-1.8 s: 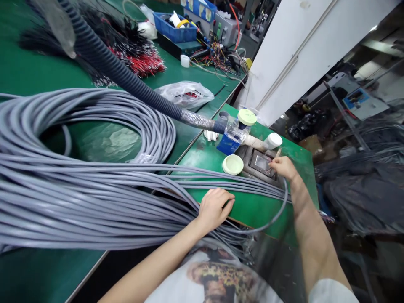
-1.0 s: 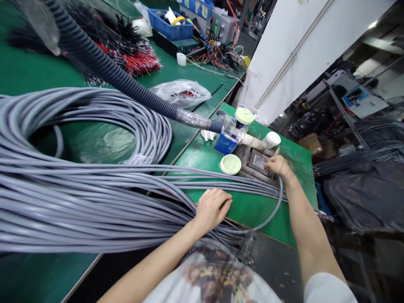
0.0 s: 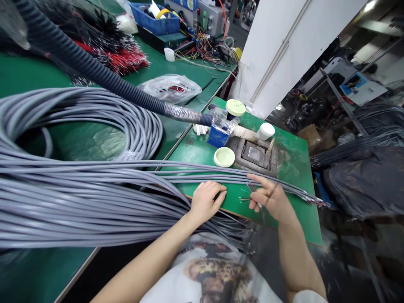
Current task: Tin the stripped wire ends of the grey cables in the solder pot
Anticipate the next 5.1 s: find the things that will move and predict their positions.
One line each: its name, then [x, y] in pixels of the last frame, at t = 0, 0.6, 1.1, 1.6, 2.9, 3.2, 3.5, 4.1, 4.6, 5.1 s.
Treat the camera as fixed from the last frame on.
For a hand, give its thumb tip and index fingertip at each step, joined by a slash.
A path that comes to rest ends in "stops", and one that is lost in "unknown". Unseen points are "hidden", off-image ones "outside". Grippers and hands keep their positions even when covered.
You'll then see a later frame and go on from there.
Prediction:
grey cable with stripped ends: hidden hidden [258, 189] [281, 218] [250, 256] [245, 244] [241, 242] [238, 241] [236, 239] [235, 238]
left hand: [225, 193]/[226, 191] [226, 193]/[229, 192] [248, 190]/[245, 190] [249, 215]/[249, 214] [247, 224]/[245, 225] [237, 207]/[237, 206] [233, 201]/[238, 195] [230, 197]/[233, 191] [229, 192]/[228, 192] [230, 191]/[226, 193]

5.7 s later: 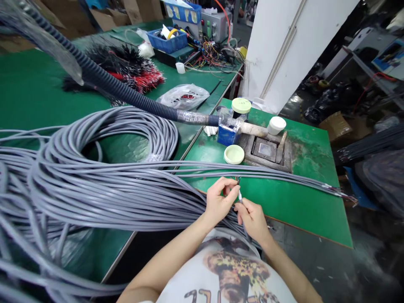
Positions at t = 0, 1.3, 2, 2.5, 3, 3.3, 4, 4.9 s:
grey cable with stripped ends: [244, 226] [257, 216] [255, 213] [250, 216] [259, 208] [270, 197] [267, 192] [287, 195]
left hand: [237, 187]/[238, 186] [250, 194]/[247, 196] [245, 189]/[242, 191] [243, 185]/[241, 188] [238, 179]/[236, 169] [233, 185]/[234, 176] [235, 187]/[237, 183] [235, 187]/[237, 184]
right hand: [238, 204]/[238, 216] [253, 195]/[252, 197] [248, 187]/[247, 194] [250, 186]/[248, 188] [247, 170]/[252, 179] [242, 153]/[248, 159] [235, 153]/[238, 157] [274, 150]/[275, 154]

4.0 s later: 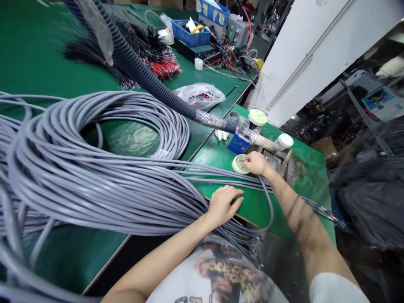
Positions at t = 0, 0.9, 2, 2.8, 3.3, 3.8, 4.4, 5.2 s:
grey cable with stripped ends: [271, 208] [285, 212] [272, 208] [281, 211] [286, 212] [264, 229] [260, 237] [261, 245]
left hand: [242, 199]/[244, 195] [242, 199]/[244, 196] [243, 198]/[244, 195] [243, 199]/[244, 195] [242, 199]/[244, 195] [255, 202]/[253, 197] [256, 214]/[257, 207] [262, 229]/[262, 229]
right hand: [244, 163]/[246, 167] [278, 165]/[278, 169] [246, 162]/[250, 167] unknown

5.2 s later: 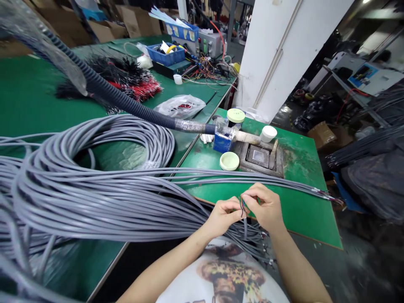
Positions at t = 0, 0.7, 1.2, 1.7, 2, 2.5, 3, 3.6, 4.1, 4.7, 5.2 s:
grey cable with stripped ends: [246, 229] [244, 229] [239, 231] [240, 231] [241, 229] [247, 218] [269, 188] [260, 185] [266, 181] [270, 180] [270, 181]
left hand: [246, 214]/[248, 215] [245, 218]/[246, 221] [240, 216]/[242, 218] [241, 215]/[240, 221] [235, 206]/[239, 208] [230, 194]/[237, 191] [228, 209]/[232, 202] [227, 200]/[228, 192] [225, 198]/[227, 192] stops
right hand: [244, 197]/[241, 202] [234, 199]/[235, 205] [249, 194]/[250, 202] [239, 196]/[238, 207] [245, 196]/[239, 193] [244, 206]/[236, 200] [248, 147]/[245, 147] [236, 146]/[235, 147] [248, 142]/[246, 143] [274, 143]/[272, 144] [272, 144]/[270, 146]

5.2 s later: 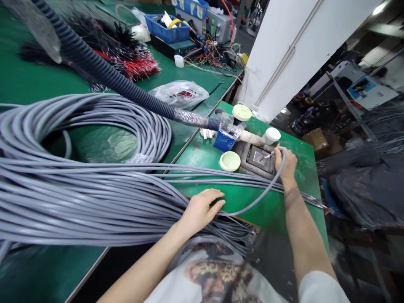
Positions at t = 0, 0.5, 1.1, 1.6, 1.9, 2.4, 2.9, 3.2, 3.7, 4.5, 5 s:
grey cable with stripped ends: [270, 187] [251, 215] [248, 232] [251, 226] [274, 224] [283, 211] [268, 203] [269, 203] [284, 205] [282, 204] [292, 220]
left hand: [223, 201]/[226, 196] [242, 209]/[245, 211] [242, 223]/[246, 223] [246, 211]/[246, 217] [240, 205]/[242, 199] [230, 200]/[232, 195] stops

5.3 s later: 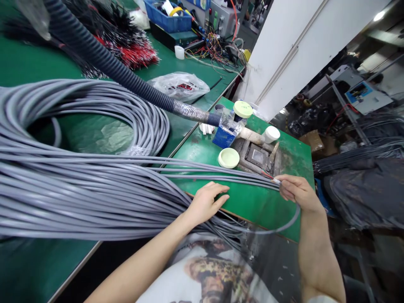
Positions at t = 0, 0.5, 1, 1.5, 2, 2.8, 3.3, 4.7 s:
grey cable with stripped ends: [290, 223] [282, 206] [277, 203] [290, 222] [284, 244] [283, 266] hidden hidden
grey cable with stripped ends: hidden hidden hidden hidden hidden hidden [260, 187] [256, 218]
left hand: [228, 196]/[230, 191] [228, 196]/[230, 191] [228, 196]/[230, 191] [228, 196]/[230, 191] [228, 197]/[230, 191] [228, 199]/[230, 193] [250, 192]/[251, 185] [251, 199]/[247, 200]
right hand: [282, 182]/[273, 180] [275, 166]/[270, 168] [271, 164]/[269, 166] [285, 182]/[276, 179] [275, 205]/[265, 199] [280, 225]/[271, 217] [269, 269]/[260, 259] [256, 221]/[249, 219]

